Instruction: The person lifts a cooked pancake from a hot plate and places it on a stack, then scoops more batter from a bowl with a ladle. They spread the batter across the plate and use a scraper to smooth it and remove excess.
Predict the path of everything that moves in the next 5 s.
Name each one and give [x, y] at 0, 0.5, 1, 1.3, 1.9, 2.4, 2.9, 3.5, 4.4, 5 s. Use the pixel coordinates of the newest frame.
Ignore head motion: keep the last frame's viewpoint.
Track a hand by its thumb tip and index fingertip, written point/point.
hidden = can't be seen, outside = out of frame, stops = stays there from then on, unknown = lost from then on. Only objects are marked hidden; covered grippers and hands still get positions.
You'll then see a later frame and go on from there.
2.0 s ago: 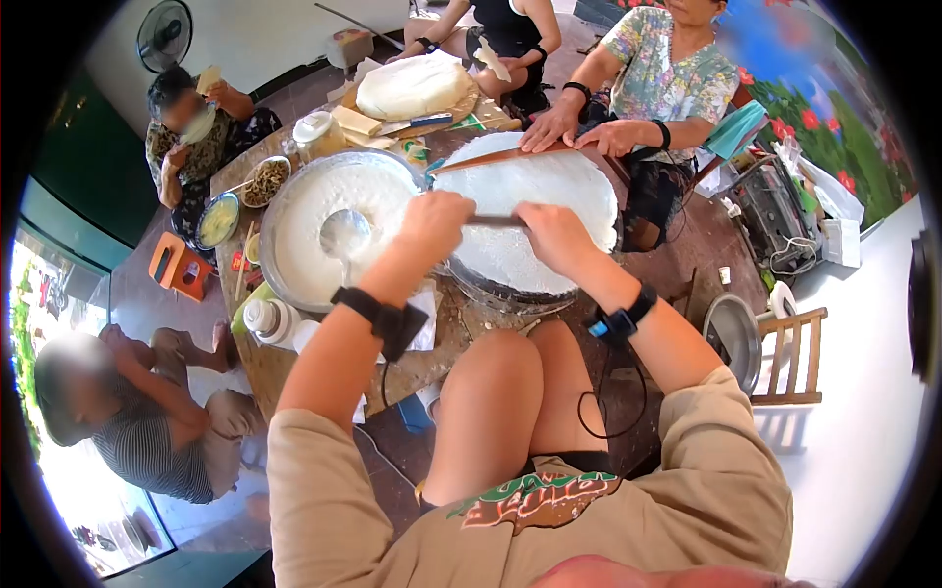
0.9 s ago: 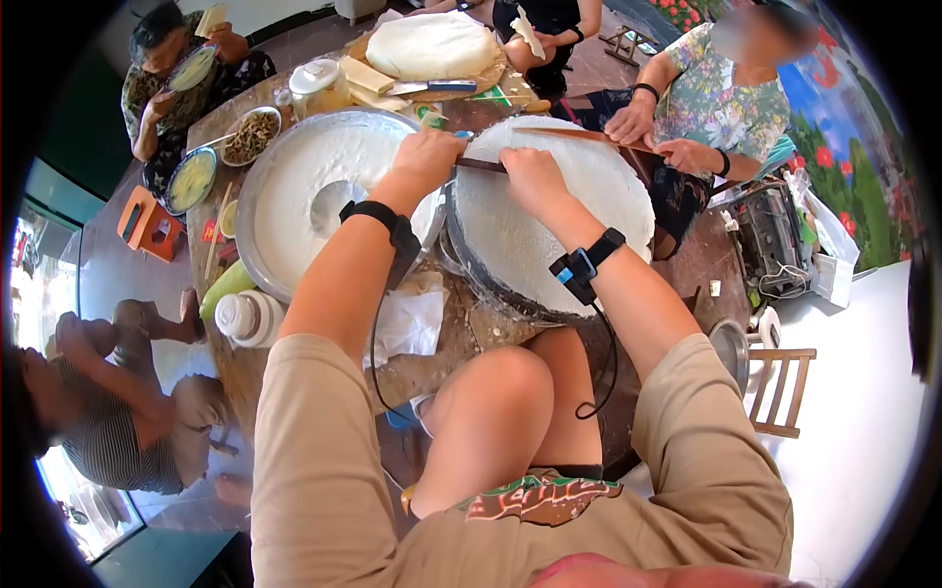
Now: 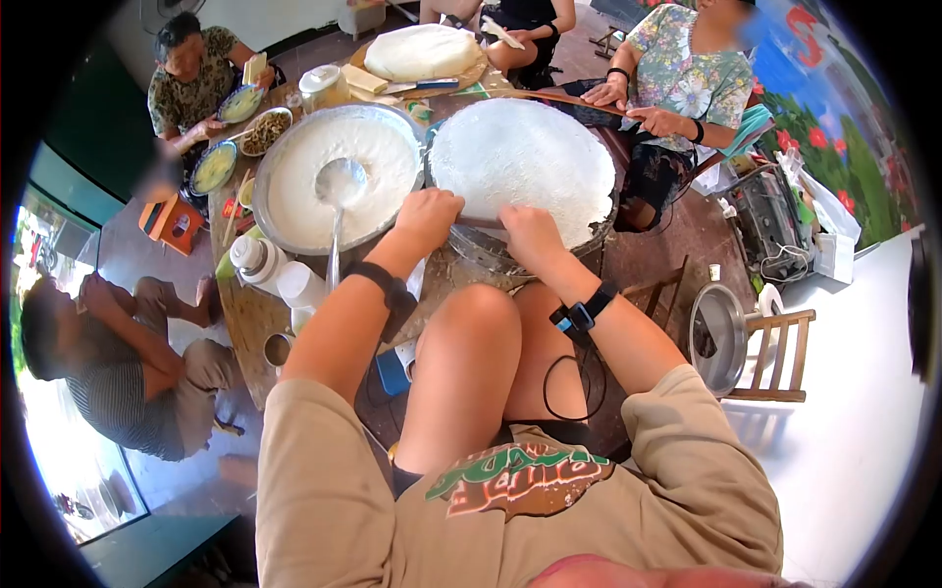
dark brown half-moon scraper: [480, 226] [527, 202] [528, 122] [530, 137] [515, 199] [530, 243] [557, 245] [496, 146] [512, 130] [516, 143]
left hand: [441, 219]/[450, 217] [486, 200]/[494, 200] [500, 120]/[504, 122] [498, 130]/[505, 133] [486, 195]/[490, 195] [500, 240]/[506, 237] [525, 243]/[540, 229] [533, 382]/[541, 370] [547, 332]/[550, 324] [532, 344]/[538, 338]
right hand: [512, 230]/[508, 223] [561, 210]/[555, 204] [553, 122]/[548, 120] [554, 138]/[550, 137] [539, 203]/[540, 202] [556, 247]/[555, 244] [572, 261]/[573, 243] [515, 148]/[508, 143] [513, 129]/[530, 124] [534, 152]/[518, 133]

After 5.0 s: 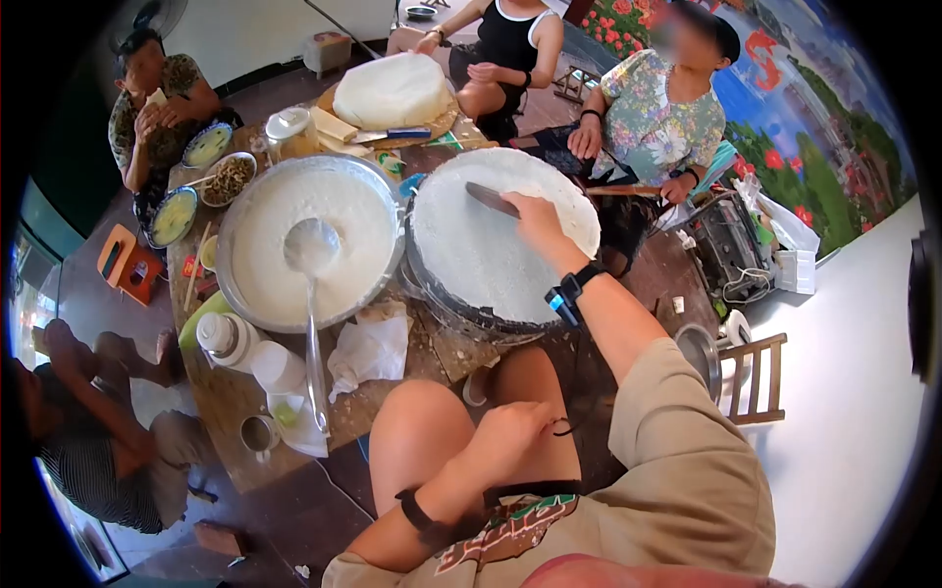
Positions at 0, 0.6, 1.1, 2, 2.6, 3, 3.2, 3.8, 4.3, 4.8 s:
dark brown half-moon scraper: [503, 206] [505, 272] [527, 226] [515, 281] [477, 225] [532, 219] [603, 228] [536, 206] [527, 285] [535, 326]
left hand: [543, 428]/[549, 421] [552, 419]/[553, 412] [552, 411]/[556, 402] [533, 437]/[536, 421] [536, 424]/[537, 411] [523, 427]/[527, 413] [517, 432]/[520, 420] [546, 424]/[551, 409] [548, 427]/[552, 414] [534, 431]/[536, 418]
right hand: [522, 216]/[505, 196] [534, 272]/[508, 254] [551, 241]/[529, 215] [532, 295]/[523, 275] [485, 229]/[500, 211] [536, 220]/[554, 216] [607, 228]/[622, 229] [555, 214]/[539, 198] [550, 303]/[536, 283] [560, 338]/[544, 324]

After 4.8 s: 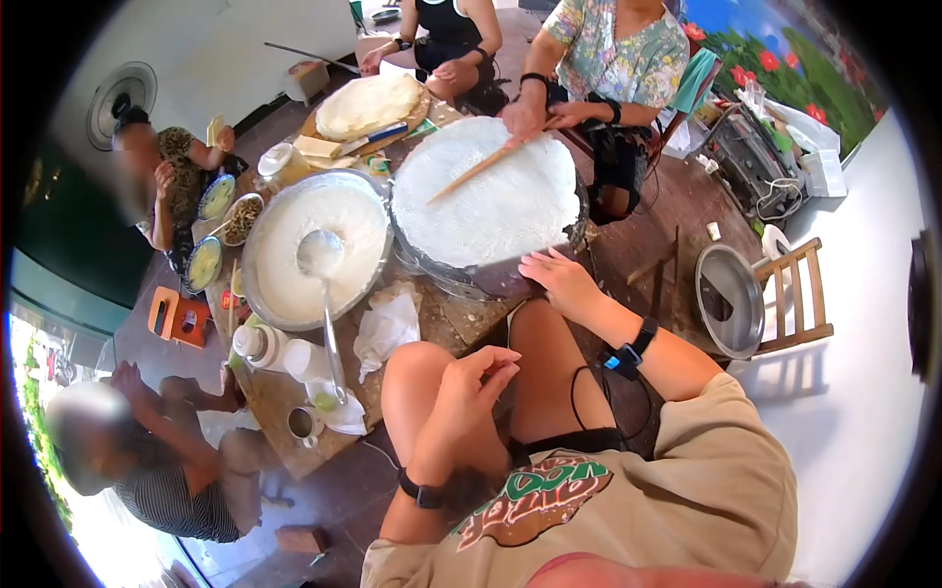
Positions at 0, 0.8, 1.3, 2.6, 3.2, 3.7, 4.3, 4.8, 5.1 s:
dark brown half-moon scraper: [518, 273] [412, 167] [368, 173] [461, 216] [487, 189] [736, 296] [756, 293] [751, 302] [753, 304]
left hand: [513, 371]/[513, 358] [496, 369]/[500, 357] [477, 379]/[480, 365] [510, 373]/[507, 378] [512, 370]/[510, 371] [515, 359]/[516, 360] [526, 350]/[522, 353] [503, 371]/[503, 366] [482, 435]/[482, 436]
right hand: [546, 280]/[526, 269] [433, 162]/[421, 161] [392, 172]/[373, 167] [479, 218]/[474, 200] [491, 191]/[506, 173] [739, 295]/[746, 298] [754, 299]/[764, 296] [752, 307]/[759, 304] [753, 308]/[762, 306]

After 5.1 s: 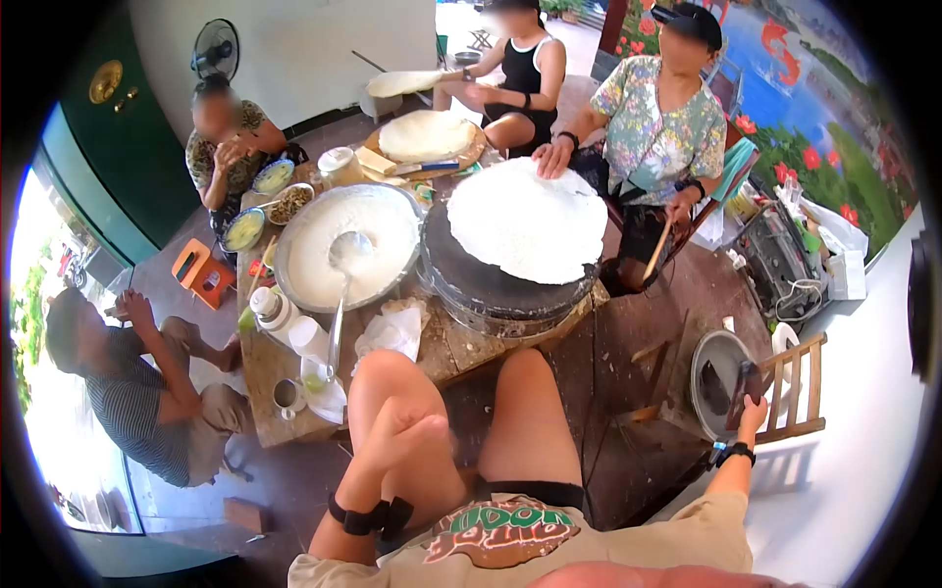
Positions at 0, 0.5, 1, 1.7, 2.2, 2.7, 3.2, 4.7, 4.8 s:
dark brown half-moon scraper: [746, 391] [733, 410] [719, 445] [514, 220] [498, 225] [506, 254] [510, 279] [518, 284] [522, 293]
left hand: [442, 431]/[442, 433] [384, 426]/[413, 405] [378, 416]/[408, 401] [438, 231]/[441, 207] [473, 223]/[488, 214] [484, 258]/[484, 260] [483, 285]/[490, 280] [426, 388]/[437, 371] [427, 401]/[438, 383]
right hand: [746, 394]/[756, 394] [738, 410]/[743, 414] [724, 442]/[727, 446] [535, 231]/[534, 215] [515, 233]/[510, 224] [526, 273]/[514, 253] [533, 295]/[522, 279] [546, 297]/[526, 279] [560, 309]/[542, 289]

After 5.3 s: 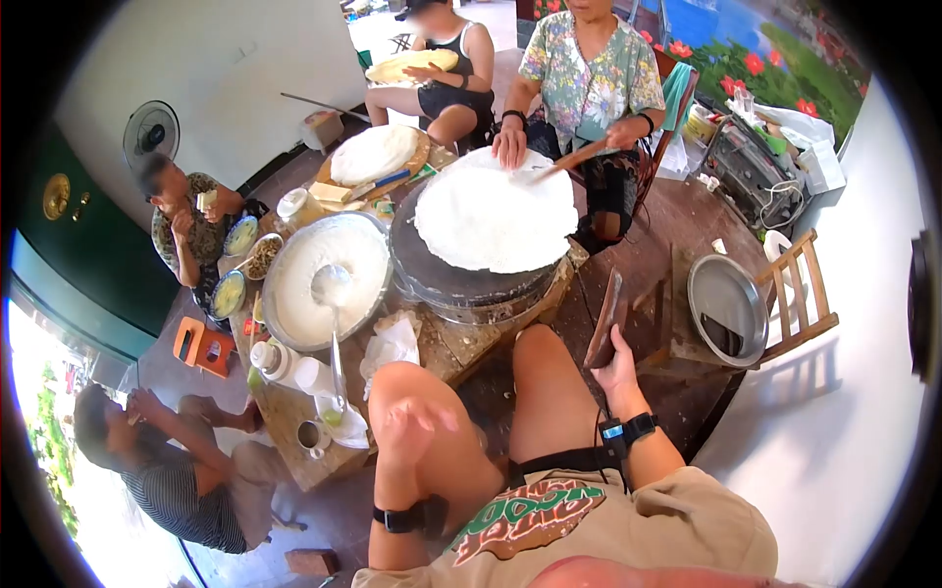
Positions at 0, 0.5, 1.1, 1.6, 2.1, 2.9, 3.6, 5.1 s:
dark brown half-moon scraper: [605, 320] [559, 344] [554, 339] stops
left hand: [398, 414]/[426, 430] [405, 402]/[428, 402] [408, 402]/[427, 403] [413, 402]/[431, 405] [426, 402]/[442, 400] [435, 402]/[440, 423] [446, 386]/[460, 394] [439, 375]/[448, 401]
right hand: [615, 325]/[604, 320] [568, 345]/[556, 348] [561, 343]/[554, 344] [562, 342]/[552, 348] [561, 343]/[550, 344] [556, 342]/[546, 351] [558, 342]/[548, 349] [562, 341]/[551, 344]

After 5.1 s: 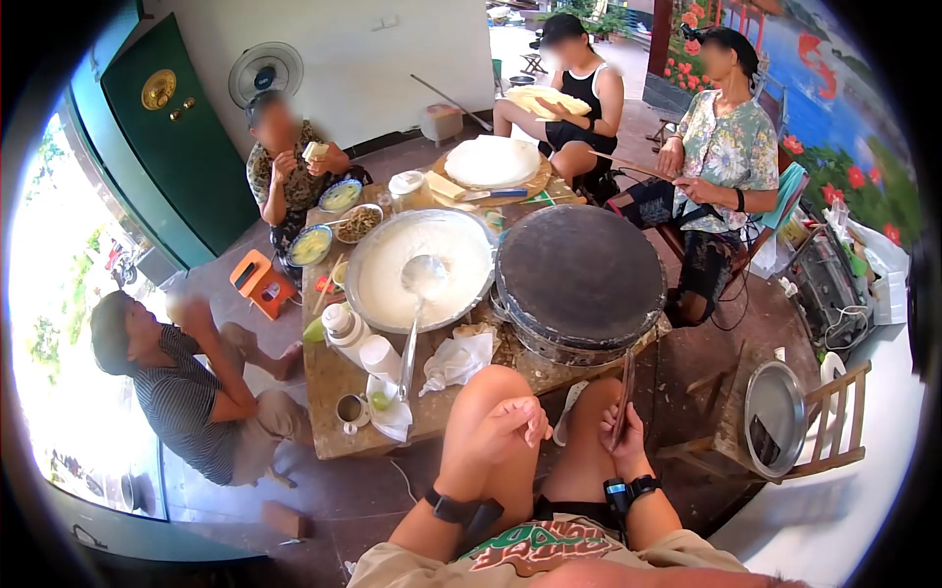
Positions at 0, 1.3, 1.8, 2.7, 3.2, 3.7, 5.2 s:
dark brown half-moon scraper: [623, 398] [621, 399] [620, 399] [563, 238] [564, 246] [541, 212] [647, 306]
left hand: [529, 402]/[527, 428] [533, 423]/[528, 430] [536, 421]/[540, 423] [539, 244]/[541, 228] [548, 253]/[544, 245] [526, 224]/[523, 215] [626, 306]/[628, 299]
right hand: [631, 403]/[620, 403] [630, 403]/[619, 401] [629, 405]/[622, 404] [581, 249]/[581, 235] [574, 253]/[578, 242] [553, 222]/[552, 209] [653, 315]/[661, 307]

